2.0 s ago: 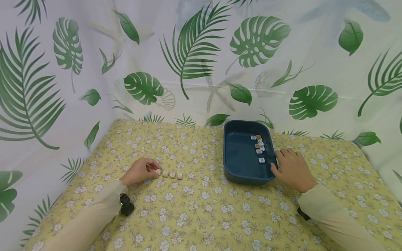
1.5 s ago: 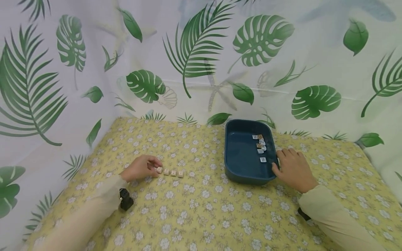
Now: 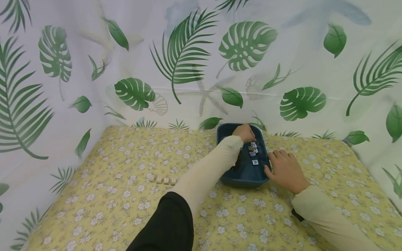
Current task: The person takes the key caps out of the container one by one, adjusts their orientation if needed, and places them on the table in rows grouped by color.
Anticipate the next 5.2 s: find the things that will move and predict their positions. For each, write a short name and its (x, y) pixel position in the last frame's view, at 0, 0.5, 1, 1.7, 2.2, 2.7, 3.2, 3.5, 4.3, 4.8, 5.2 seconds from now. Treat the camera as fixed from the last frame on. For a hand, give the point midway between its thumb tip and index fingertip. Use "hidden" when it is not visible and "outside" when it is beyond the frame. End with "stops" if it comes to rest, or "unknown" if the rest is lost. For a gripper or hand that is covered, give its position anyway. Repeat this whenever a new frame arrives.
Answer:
beige keycap: (251, 149) (251, 149) hidden hidden (252, 142) (232, 154) (206, 156) (186, 157) (145, 171) (145, 176) (144, 176)
left hand: (257, 139) (250, 143) (252, 146) (251, 142) (254, 143) (238, 154) (214, 154) (197, 156) (158, 167) (156, 172) (156, 172)

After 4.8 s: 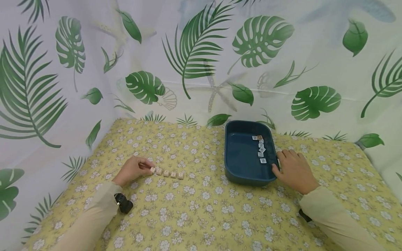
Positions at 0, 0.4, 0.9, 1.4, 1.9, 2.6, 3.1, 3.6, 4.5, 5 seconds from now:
beige keycap: (259, 137) (259, 137) (259, 137) (259, 137) (259, 137) (259, 137) hidden hidden (247, 148) (218, 161)
left hand: (164, 166) (164, 166) (163, 162) (203, 134) (259, 125) (263, 134) (263, 137) (264, 136) (254, 149) (226, 158)

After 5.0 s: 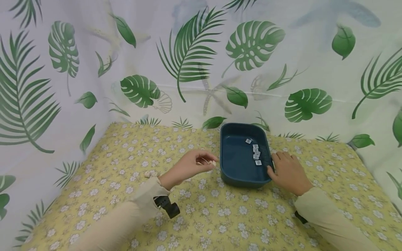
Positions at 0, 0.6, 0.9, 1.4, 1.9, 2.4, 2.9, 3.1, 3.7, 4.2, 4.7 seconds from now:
beige keycap: (213, 163) (186, 168) (186, 172) (178, 170) (150, 164) (139, 170) stops
left hand: (221, 160) (198, 165) (197, 169) (190, 171) (164, 163) (153, 167) stops

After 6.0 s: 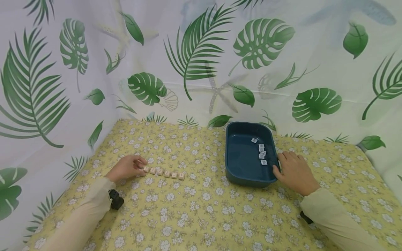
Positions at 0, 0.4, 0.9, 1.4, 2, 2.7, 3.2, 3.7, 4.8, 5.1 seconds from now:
white keycap: (261, 156) (261, 156) (261, 156) (261, 156) hidden hidden (261, 145) (241, 150) (207, 161) (197, 165)
left hand: (157, 165) (168, 145) (236, 128) (269, 142) (266, 154) (265, 152) (264, 145) (248, 147) (215, 160) (207, 163)

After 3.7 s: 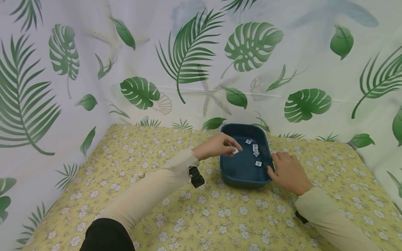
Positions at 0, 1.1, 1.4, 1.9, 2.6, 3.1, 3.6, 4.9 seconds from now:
white keycap: (235, 151) (201, 164) (192, 168) (181, 174) (171, 176) (163, 178) (154, 180) (136, 182)
left hand: (242, 149) (210, 162) (202, 165) (191, 173) (183, 175) (175, 175) (169, 178) (150, 178)

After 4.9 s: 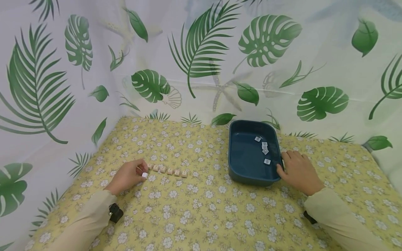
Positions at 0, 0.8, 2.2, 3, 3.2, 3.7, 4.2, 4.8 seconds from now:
white keycap: (265, 151) (265, 151) (265, 151) hidden hidden hidden (259, 141) (230, 159)
left hand: (158, 172) (160, 161) (271, 146) (270, 151) (269, 149) (269, 144) (265, 143) (238, 161)

